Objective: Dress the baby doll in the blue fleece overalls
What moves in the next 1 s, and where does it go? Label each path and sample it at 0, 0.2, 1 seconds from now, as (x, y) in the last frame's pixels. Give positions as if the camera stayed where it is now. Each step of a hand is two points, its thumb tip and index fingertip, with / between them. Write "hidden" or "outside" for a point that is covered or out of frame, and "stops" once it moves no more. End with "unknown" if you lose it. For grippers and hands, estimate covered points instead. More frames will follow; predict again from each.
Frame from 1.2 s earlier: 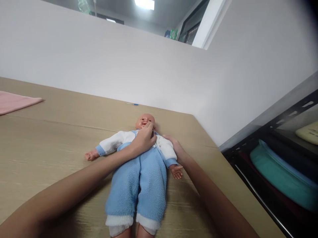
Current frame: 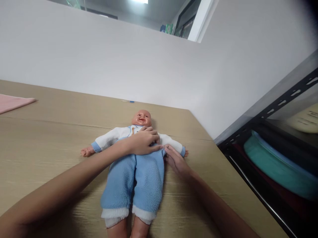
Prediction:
left hand: (163, 147)/(157, 146) (163, 145)/(159, 145) (163, 149)/(165, 134)
right hand: (164, 147)/(164, 153) (160, 148)/(160, 149) (174, 153)/(176, 144)

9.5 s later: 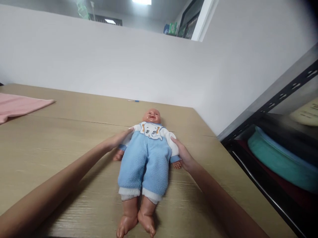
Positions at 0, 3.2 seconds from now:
baby doll in white outfit: (149, 144) outside
blue fleece overalls: (147, 156) outside

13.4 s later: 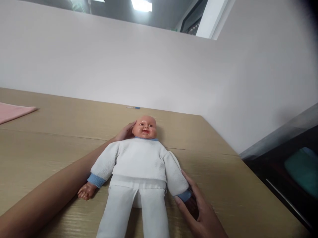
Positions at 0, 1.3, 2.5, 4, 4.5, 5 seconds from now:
right hand: (178, 193)/(180, 171) (177, 195)/(178, 173) (177, 186)/(178, 167) outside unknown

